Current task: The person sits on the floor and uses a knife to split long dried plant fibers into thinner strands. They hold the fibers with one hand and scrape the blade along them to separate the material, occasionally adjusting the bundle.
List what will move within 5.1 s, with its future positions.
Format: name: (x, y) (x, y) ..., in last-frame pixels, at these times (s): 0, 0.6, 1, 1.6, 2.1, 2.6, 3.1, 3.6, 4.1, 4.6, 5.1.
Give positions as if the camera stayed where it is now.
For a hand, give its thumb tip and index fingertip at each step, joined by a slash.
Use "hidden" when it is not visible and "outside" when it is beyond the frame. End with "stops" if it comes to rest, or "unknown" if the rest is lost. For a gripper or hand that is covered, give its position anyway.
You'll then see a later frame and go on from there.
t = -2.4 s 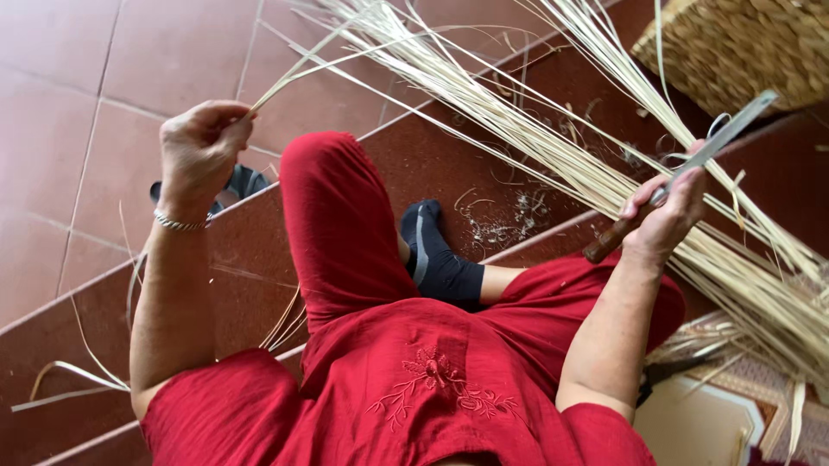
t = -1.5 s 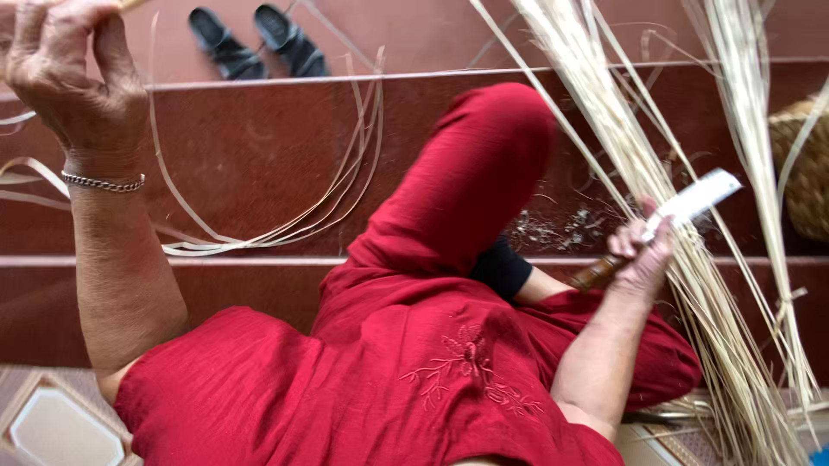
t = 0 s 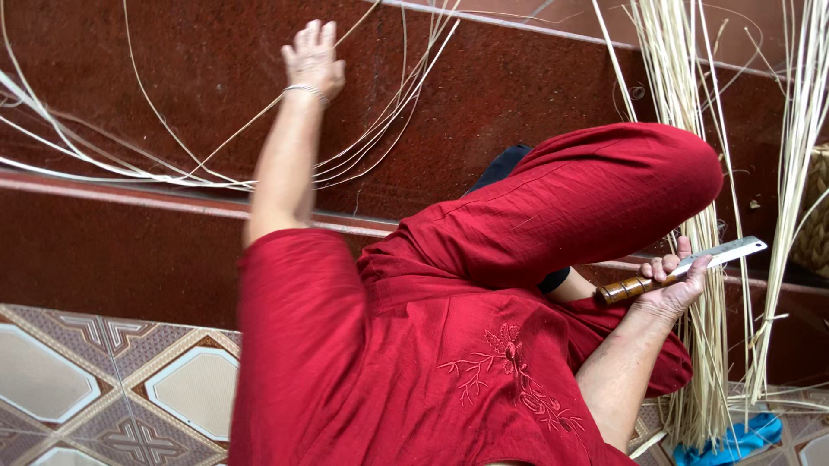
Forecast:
knife with wooden handle: (680, 269) (671, 266) (714, 288) (745, 356) (752, 361) (755, 347) (749, 336) (755, 344) (762, 356) (799, 356) outside
thin split fiber strands: (253, 120) (318, 141) hidden hidden hidden hidden hidden hidden hidden hidden hidden
long pale fiber strip: hidden hidden hidden (645, 133) (652, 165) (708, 220) (711, 230) (708, 217) (759, 229) (808, 158) (807, 149)
long pale fiber strip: hidden hidden hidden hidden (676, 227) (754, 272) (756, 294) (737, 296) (780, 332) outside outside
left hand: (342, 62)/(329, 15) (388, 97)/(390, 90) (458, 9)/(451, 4) (630, 189)/(653, 188) (662, 207)/(663, 206) (720, 241)/(721, 238) (713, 237)/(708, 234) (707, 218)/(707, 216) (750, 263)/(751, 260) (788, 231)/(796, 228) (815, 269)/(813, 257)
right hand: (733, 240)/(688, 222) (720, 254)/(684, 230) (745, 309)/(721, 264) (764, 378)/(772, 332) (769, 387)/(784, 337) (779, 371)/(759, 316) (772, 356)/(771, 318) (768, 363)/(773, 321) (778, 381)/(777, 333) (805, 378)/(811, 329) outside

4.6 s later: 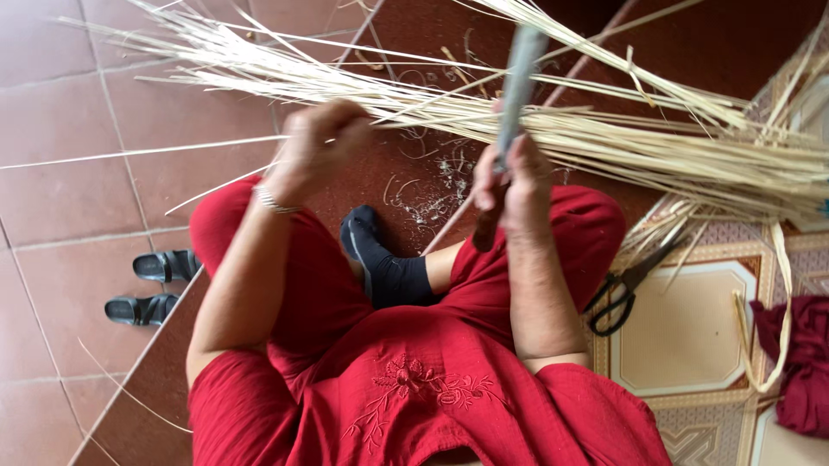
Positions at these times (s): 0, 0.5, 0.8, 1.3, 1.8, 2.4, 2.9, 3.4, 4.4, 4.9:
knife with wooden handle: (509, 133) (480, 131) (440, 154) (458, 168) (462, 175) (455, 183) (453, 183) (466, 171) (459, 171) (450, 174)
long pale fiber strip: (266, 138) (222, 169) (201, 161) (212, 164) (203, 157) (205, 151) (207, 154) (217, 169) (240, 188) (240, 187)
long pale fiber strip: (460, 104) (413, 117) (384, 116) stops
left hand: (364, 125)/(368, 115) (384, 125)/(375, 123) (412, 133)/(408, 127) (415, 152)/(409, 149) (413, 165)/(416, 151) (416, 171)/(415, 160) (420, 169)/(403, 167) (405, 166)/(401, 163) (402, 160)/(408, 154) (412, 159)/(397, 162)
right hand: (525, 142)/(492, 109) (500, 139)/(471, 89) (466, 163)/(421, 121) (485, 171)/(428, 136) (489, 182)/(433, 148) (479, 186)/(428, 149) (478, 184)/(424, 158) (493, 175)/(435, 147) (484, 170)/(431, 144) (475, 169)/(420, 147)

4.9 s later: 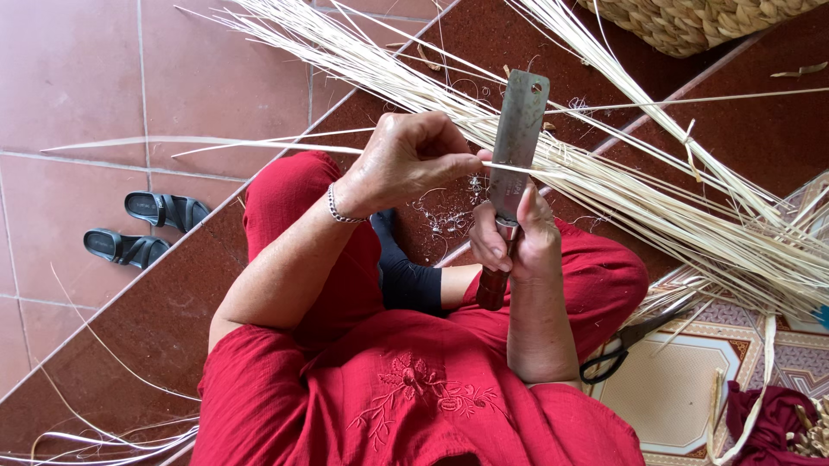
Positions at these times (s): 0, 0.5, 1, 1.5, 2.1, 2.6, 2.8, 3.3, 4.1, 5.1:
knife with wooden handle: (509, 188) (513, 186) (502, 188) (505, 184) (490, 221) (446, 411) (457, 399) (485, 404) (535, 253) (603, 206)
long pale fiber strip: (298, 146) (302, 149) (312, 152) (311, 151) (356, 146) (396, 230) (397, 235) (413, 287) (422, 281) (430, 203)
left hand: (475, 164)/(458, 162) (473, 162)/(458, 160) (478, 166)/(459, 168) (467, 160)/(452, 157) (455, 203)/(449, 197) (428, 364)/(439, 337) (426, 370)/(434, 340) (411, 295)/(416, 273) (401, 280)/(422, 274) (413, 200)/(406, 194)
right hand: (537, 190)/(485, 154) (542, 186)/(484, 163) (529, 185)/(481, 161) (536, 180)/(473, 157) (513, 227)/(464, 206) (515, 406)/(447, 378) (514, 401)/(448, 373) (538, 381)/(466, 357) (558, 269)/(497, 262) (627, 210)/(583, 177)

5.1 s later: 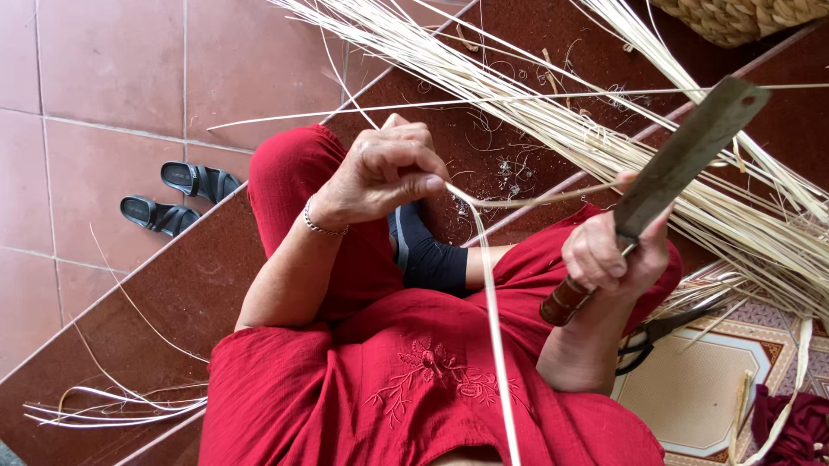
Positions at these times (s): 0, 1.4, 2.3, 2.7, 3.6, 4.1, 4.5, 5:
knife with wooden handle: (644, 207) (679, 186) (521, 166) (533, 155) (537, 145) (556, 132) (534, 146) (556, 127)
long pale fiber strip: (460, 194) (459, 142) (471, 137) (459, 130) (431, 120) (438, 95) (528, 101) (498, 99)
left hand: (443, 191)/(436, 185) (448, 140)/(445, 136) (466, 135)/(464, 133) (451, 126)/(454, 130) (442, 103)/(440, 115) (425, 87)/(429, 82) (497, 110)/(497, 99) (484, 104)/(494, 92)
right hand: (669, 212)/(624, 175) (708, 180)/(660, 131) (547, 153)/(499, 137) (558, 137)/(513, 124) (563, 117)/(520, 110) (588, 112)/(541, 96) (563, 120)/(507, 113) (581, 103)/(515, 97)

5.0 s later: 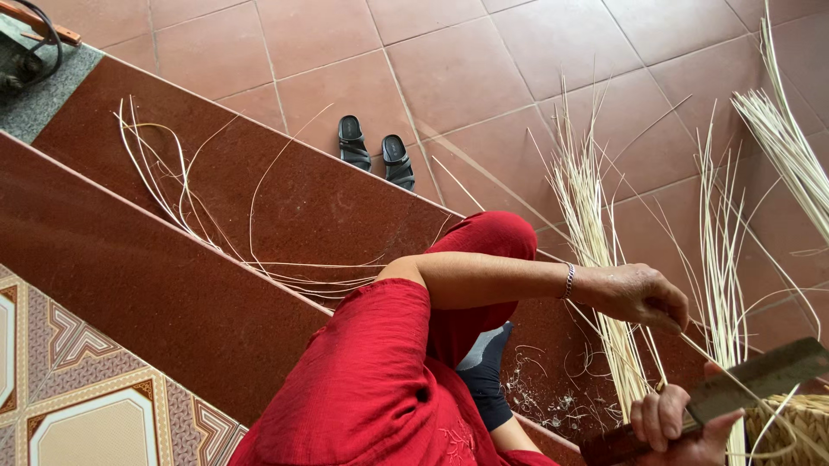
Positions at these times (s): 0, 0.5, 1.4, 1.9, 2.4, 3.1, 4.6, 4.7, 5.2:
knife with wooden handle: (712, 401) (691, 411) (706, 400) outside outside outside (720, 454) (725, 455) (687, 372)
long pale fiber strip: (693, 346) (682, 361) (739, 410) (668, 430) (689, 378) (670, 403) (631, 310) (637, 307) (682, 334)
left hand: (679, 336)/(689, 339) (664, 341)/(683, 337) (680, 341)/(689, 335) (695, 423)/(718, 417) (721, 379)/(726, 381) (694, 400)/(692, 401) (660, 300)/(642, 294) (654, 299)/(645, 300) (663, 315)/(663, 310)
right hand: (746, 410)/(711, 359) (726, 434)/(693, 372) (741, 425)/(711, 363) outside outside/(638, 465) outside/(743, 454) outside/(745, 430) outside/(760, 437) (718, 387)/(688, 339)

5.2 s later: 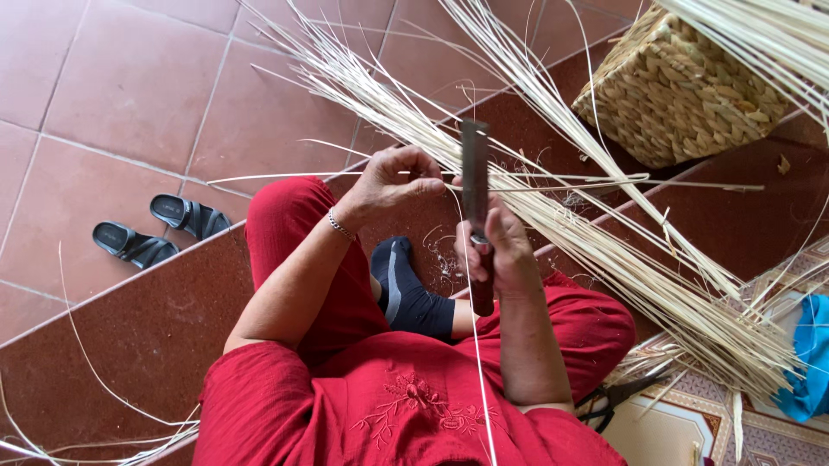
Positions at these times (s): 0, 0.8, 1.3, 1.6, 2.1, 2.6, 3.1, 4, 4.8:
knife with wooden handle: (477, 216) (501, 212) (501, 208) (514, 205) (523, 204) (532, 207) (521, 222) (487, 231) (450, 261)
long pale fiber strip: (455, 189) (452, 183) (458, 179) (451, 180) (454, 177) (457, 178) (499, 163) (529, 252) (527, 183)
left hand: (437, 186)/(435, 179) (440, 178)/(434, 185) (451, 172)/(440, 188) (441, 167)/(439, 179) (436, 177)/(443, 176) (438, 172)/(443, 172) (440, 173)/(437, 169) (503, 237)/(525, 181) (516, 168)/(507, 173)
right hand: (494, 210)/(460, 188) (525, 194)/(482, 182) (527, 187)/(489, 174) (540, 186)/(504, 173) (546, 182)/(514, 172) (554, 184)/(523, 173) (546, 211)/(503, 191) (499, 212)/(476, 211) (456, 230)/(431, 221)

